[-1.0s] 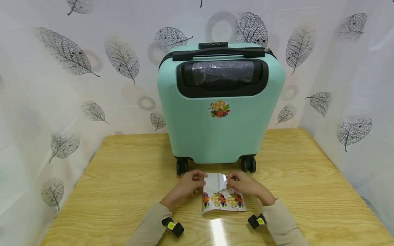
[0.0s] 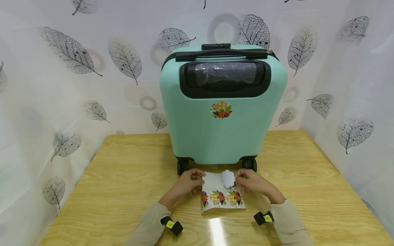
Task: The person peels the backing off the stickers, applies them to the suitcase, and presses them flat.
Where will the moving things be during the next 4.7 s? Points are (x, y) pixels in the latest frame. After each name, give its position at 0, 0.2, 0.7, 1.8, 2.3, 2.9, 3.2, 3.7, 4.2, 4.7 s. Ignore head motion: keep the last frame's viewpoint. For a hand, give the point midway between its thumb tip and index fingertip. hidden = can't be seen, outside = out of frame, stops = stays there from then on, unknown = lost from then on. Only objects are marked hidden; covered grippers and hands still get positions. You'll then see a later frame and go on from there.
colorful fruit sticker: (228, 179) (230, 178) (230, 178) (224, 174) (225, 173) (222, 173) stops
left hand: (205, 180) (205, 180) (207, 181) (220, 184) (219, 181) (213, 174) stops
right hand: (235, 180) (236, 180) (237, 180) (232, 177) (231, 177) (233, 173) (231, 175) stops

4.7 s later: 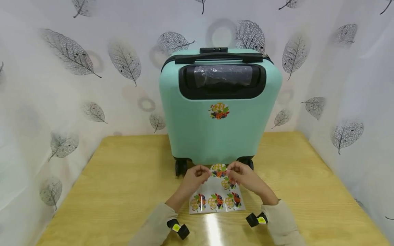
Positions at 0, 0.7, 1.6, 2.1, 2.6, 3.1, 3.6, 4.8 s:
colorful fruit sticker: (219, 171) (216, 169) (213, 149) (209, 141) (201, 133) (193, 125) (189, 124) (189, 127)
left hand: (211, 174) (209, 171) (206, 153) (200, 144) (192, 136) (184, 129) (181, 127) (181, 131)
right hand: (227, 174) (223, 172) (220, 153) (216, 145) (208, 136) (200, 128) (197, 126) (198, 131)

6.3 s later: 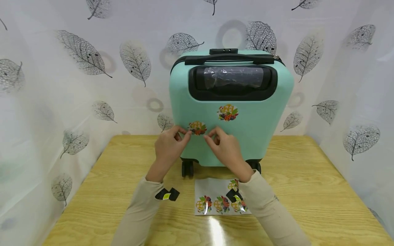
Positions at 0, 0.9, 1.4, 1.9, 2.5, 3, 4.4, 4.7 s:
left hand: (188, 134) (194, 129) (193, 130) (194, 135) (193, 141) (193, 148) (189, 186) (190, 192)
right hand: (206, 138) (197, 133) (197, 133) (200, 137) (201, 144) (210, 150) (227, 182) (222, 186)

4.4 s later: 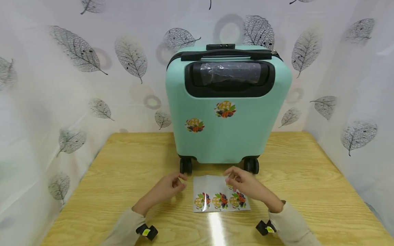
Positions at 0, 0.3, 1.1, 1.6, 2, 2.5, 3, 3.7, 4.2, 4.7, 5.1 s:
left hand: (187, 183) (188, 190) (194, 197) (194, 198) (198, 199) (203, 197) stops
right hand: (224, 179) (220, 183) (207, 195) (205, 199) (205, 201) (204, 202) (204, 202) (203, 202) (204, 204) stops

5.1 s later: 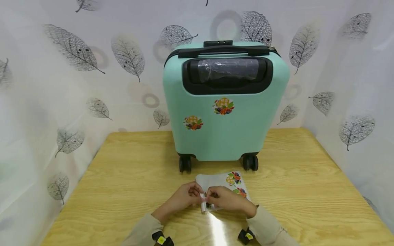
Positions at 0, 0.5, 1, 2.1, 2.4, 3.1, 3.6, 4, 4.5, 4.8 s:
colorful fruit sticker: (207, 201) (207, 200) (208, 198) (214, 196) (217, 196) (224, 189) (224, 179) (221, 178) stops
left hand: (203, 197) (202, 197) (201, 196) (199, 195) (199, 194) (198, 193) (213, 190) (217, 189) (216, 186) (212, 182)
right hand: (207, 202) (208, 201) (210, 199) (220, 197) (225, 197) (231, 190) (231, 182) (228, 181) stops

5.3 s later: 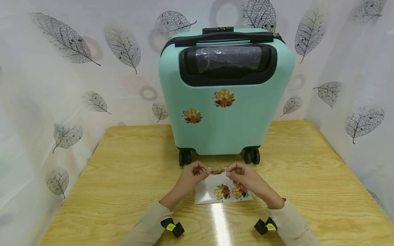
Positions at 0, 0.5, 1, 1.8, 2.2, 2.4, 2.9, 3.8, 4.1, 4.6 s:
colorful fruit sticker: (217, 171) (218, 171) (218, 167) (210, 154) (207, 150) (205, 148) (202, 145) stops
left hand: (209, 173) (209, 173) (208, 171) (203, 157) (199, 153) (198, 151) (194, 149) stops
right hand: (227, 174) (226, 174) (225, 171) (217, 156) (214, 152) (213, 150) (209, 147) stops

